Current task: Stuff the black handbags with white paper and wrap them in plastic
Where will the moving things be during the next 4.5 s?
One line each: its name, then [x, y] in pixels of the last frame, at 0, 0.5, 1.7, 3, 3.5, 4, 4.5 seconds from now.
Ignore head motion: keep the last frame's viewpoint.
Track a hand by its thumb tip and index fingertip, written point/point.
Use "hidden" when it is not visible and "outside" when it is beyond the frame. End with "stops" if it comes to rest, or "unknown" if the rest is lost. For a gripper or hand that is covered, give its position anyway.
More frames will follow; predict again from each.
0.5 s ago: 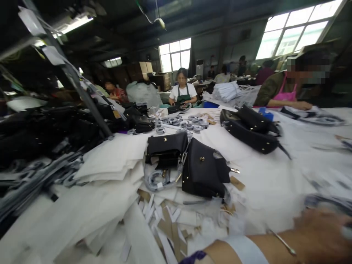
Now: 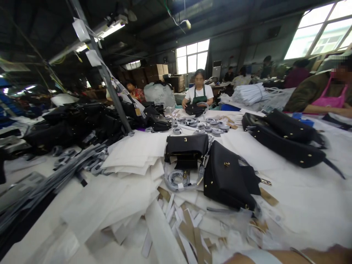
black handbag with gold clasp: [230, 176] [230, 176] hidden outside outside outside outside

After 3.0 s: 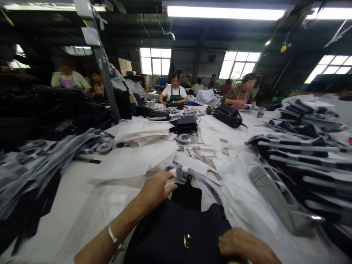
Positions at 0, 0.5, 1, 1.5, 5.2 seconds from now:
black handbag with gold clasp: [179, 231] [187, 223] [190, 224] [184, 222] hidden
left hand: [174, 184]/[175, 178] [176, 189]/[180, 191] [177, 192]/[181, 195] outside/[180, 225] unknown
right hand: [226, 259]/[218, 254] [195, 186]/[192, 174] [197, 161]/[196, 161] [188, 222]/[181, 224] [135, 182]/[126, 172]

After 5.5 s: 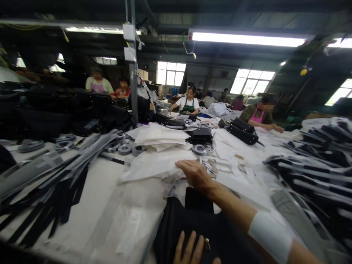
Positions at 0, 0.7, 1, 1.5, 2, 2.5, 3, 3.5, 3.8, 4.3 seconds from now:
thin white paper sheet: [157, 165] [195, 234] [203, 229] [202, 230] [205, 231] [203, 231] [204, 231] [203, 228] [203, 234] [205, 243]
right hand: [182, 169]/[174, 167] outside/[203, 250] outside/[201, 241] outside/[199, 247] [216, 263]/[204, 246] [211, 247]/[208, 250] [210, 246]/[205, 248] [207, 245]/[209, 248] [206, 217]/[205, 219] [205, 214]/[208, 217]

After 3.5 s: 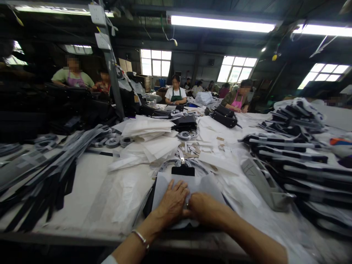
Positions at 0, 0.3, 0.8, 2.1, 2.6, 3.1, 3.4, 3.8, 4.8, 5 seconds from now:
thin white paper sheet: [184, 197] [184, 201] [186, 206] [189, 206] stops
left hand: [194, 217]/[190, 193] [189, 206]/[186, 186] [179, 187]/[176, 188] [172, 189]/[181, 186] [179, 196]/[183, 204] [185, 216]/[196, 213] [186, 238]/[197, 213] [188, 239]/[195, 211] [184, 227]/[191, 213] [183, 225]/[190, 211]
right hand: [187, 208]/[189, 209] [188, 188]/[187, 190] [187, 186]/[189, 189] [191, 185]/[190, 188] [185, 197]/[190, 192] [186, 197]/[190, 192] [189, 194]/[191, 191] [190, 195]/[189, 191] [187, 207]/[186, 207] [189, 209]/[186, 208]

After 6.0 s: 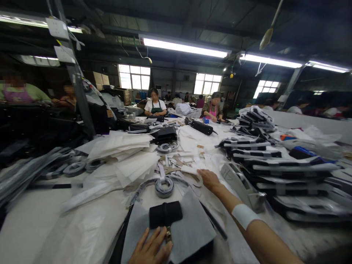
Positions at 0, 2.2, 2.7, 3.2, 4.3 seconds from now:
black handbag with gold clasp: [167, 231] hidden [166, 234] [171, 238] [168, 235]
flat white foam pad: [195, 173] hidden [173, 231] [178, 230] [169, 232]
right hand: [204, 175]/[196, 171] outside unknown

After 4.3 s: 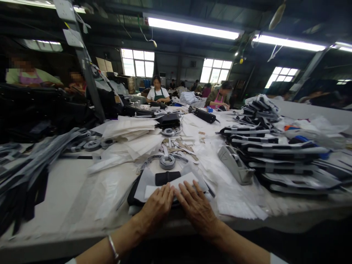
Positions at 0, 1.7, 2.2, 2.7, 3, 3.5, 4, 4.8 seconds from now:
black handbag with gold clasp: [169, 191] [162, 180] [160, 178] [155, 175] [155, 176] [155, 176] [155, 177] [141, 165]
thin white paper sheet: [168, 185] [152, 179] [145, 177] [139, 174] [138, 175] [139, 175] [140, 175] [131, 150]
flat white foam pad: [171, 188] [156, 179] [155, 172] hidden hidden hidden hidden hidden
white foam tube: hidden [175, 186] [168, 179] [163, 172] [163, 173] [164, 173] [164, 173] [138, 162]
translucent white wrapping strip: hidden [212, 152] [211, 134] [221, 128] [209, 156] hidden hidden hidden
left hand: [164, 204]/[174, 189] [148, 195]/[158, 178] [145, 190]/[151, 173] [141, 185]/[147, 169] [142, 185]/[147, 171] [142, 185]/[147, 171] [142, 186]/[147, 171] [136, 175]/[130, 170]
right hand: [185, 201]/[175, 190] [215, 150]/[217, 155] [212, 134]/[213, 134] [223, 120]/[221, 125] [207, 162]/[214, 164] [215, 161]/[221, 159] [220, 148]/[222, 149] [194, 166]/[194, 159]

